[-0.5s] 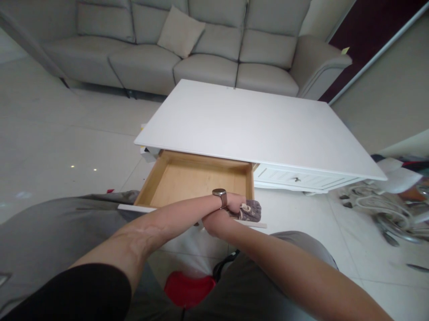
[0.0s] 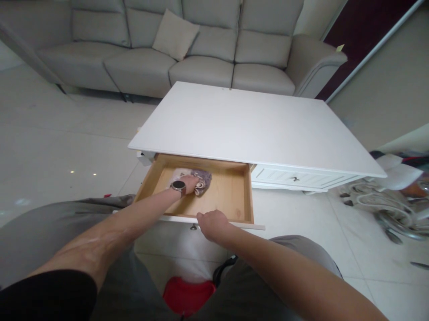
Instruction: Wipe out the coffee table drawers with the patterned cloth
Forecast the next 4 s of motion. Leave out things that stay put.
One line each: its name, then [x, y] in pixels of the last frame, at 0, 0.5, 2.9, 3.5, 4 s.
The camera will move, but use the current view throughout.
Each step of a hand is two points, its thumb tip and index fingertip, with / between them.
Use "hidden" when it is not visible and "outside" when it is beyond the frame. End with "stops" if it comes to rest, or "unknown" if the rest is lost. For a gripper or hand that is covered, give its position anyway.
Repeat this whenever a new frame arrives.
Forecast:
patterned cloth: [196, 181] [182, 174] [153, 183] [170, 176] [181, 172]
left hand: [194, 187]/[197, 183] [197, 185]/[193, 172] [152, 184]/[151, 186] unknown

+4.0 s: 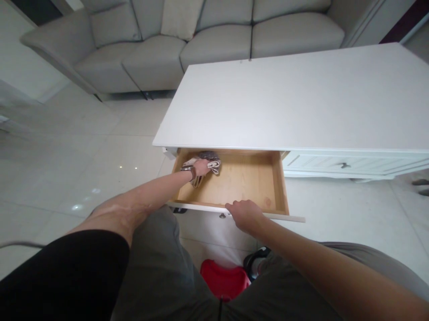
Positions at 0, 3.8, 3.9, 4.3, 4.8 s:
patterned cloth: [204, 164] hidden hidden [215, 187] [240, 194]

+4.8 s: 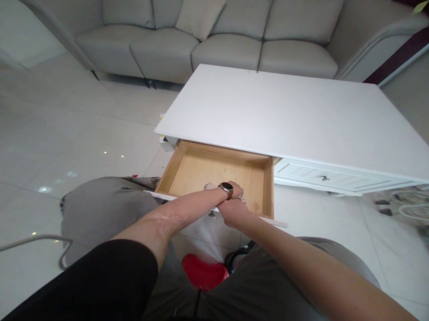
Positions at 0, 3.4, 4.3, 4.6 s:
patterned cloth: [231, 193] [163, 142] [166, 185] [177, 189]
left hand: [234, 202]/[237, 198] [159, 141]/[161, 137] [160, 192]/[167, 186] [178, 198]/[184, 194]

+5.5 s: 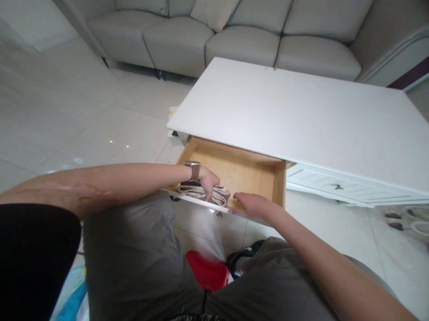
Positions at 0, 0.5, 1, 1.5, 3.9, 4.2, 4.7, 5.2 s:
patterned cloth: [204, 193] [203, 193] [201, 191] [215, 194] [246, 186] [249, 186] [249, 186] [247, 191]
left hand: [208, 203]/[212, 199] [205, 203]/[210, 199] [186, 194]/[192, 188] [185, 170]/[189, 168] [180, 170]/[186, 167] stops
right hand: [229, 212]/[234, 201] [214, 203]/[214, 187] [214, 203]/[211, 200] [234, 207]/[228, 204] [251, 185]/[249, 187] [251, 191]/[247, 191] [253, 174]/[250, 168] [251, 186]/[251, 182]

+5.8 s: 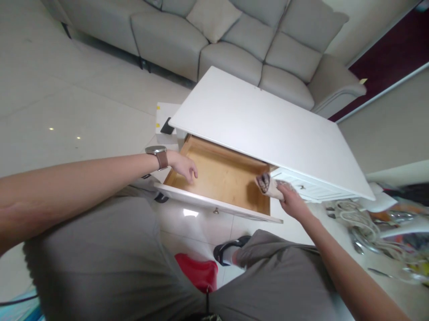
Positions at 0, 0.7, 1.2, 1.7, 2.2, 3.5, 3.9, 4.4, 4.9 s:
patterned cloth: [271, 186] [243, 205] [205, 191] [259, 208] [198, 189] [232, 191] [240, 177] [267, 186] [265, 185]
wooden drawer with white front: [223, 177] [223, 176] [223, 176] [221, 177] [220, 178] [224, 172] [224, 162] stops
left hand: [191, 185]/[196, 180] [179, 194]/[185, 195] [178, 198]/[189, 187] [183, 194]/[195, 181] [181, 167]/[185, 161] unknown
right hand: [281, 200]/[272, 191] [251, 213]/[241, 206] [202, 196]/[197, 192] [260, 211]/[254, 211] [197, 194]/[195, 192] [244, 198]/[232, 199] [255, 184]/[238, 182] [284, 197]/[270, 185] [275, 194]/[267, 180]

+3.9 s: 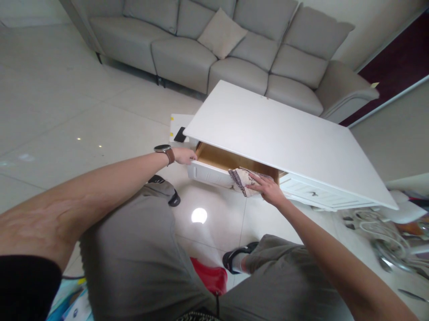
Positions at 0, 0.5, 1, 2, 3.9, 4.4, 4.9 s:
patterned cloth: [249, 182] [276, 191] [274, 189] [213, 169] [306, 208] [285, 197] [262, 184]
left hand: [190, 164]/[194, 165] [194, 166]/[195, 168] [193, 165]/[197, 166] [186, 154]/[192, 150] [194, 166]/[196, 166] stops
right hand: [264, 189]/[247, 186] [294, 203]/[279, 190] [285, 199]/[276, 185] [218, 179]/[208, 170] [315, 201]/[309, 202] unknown

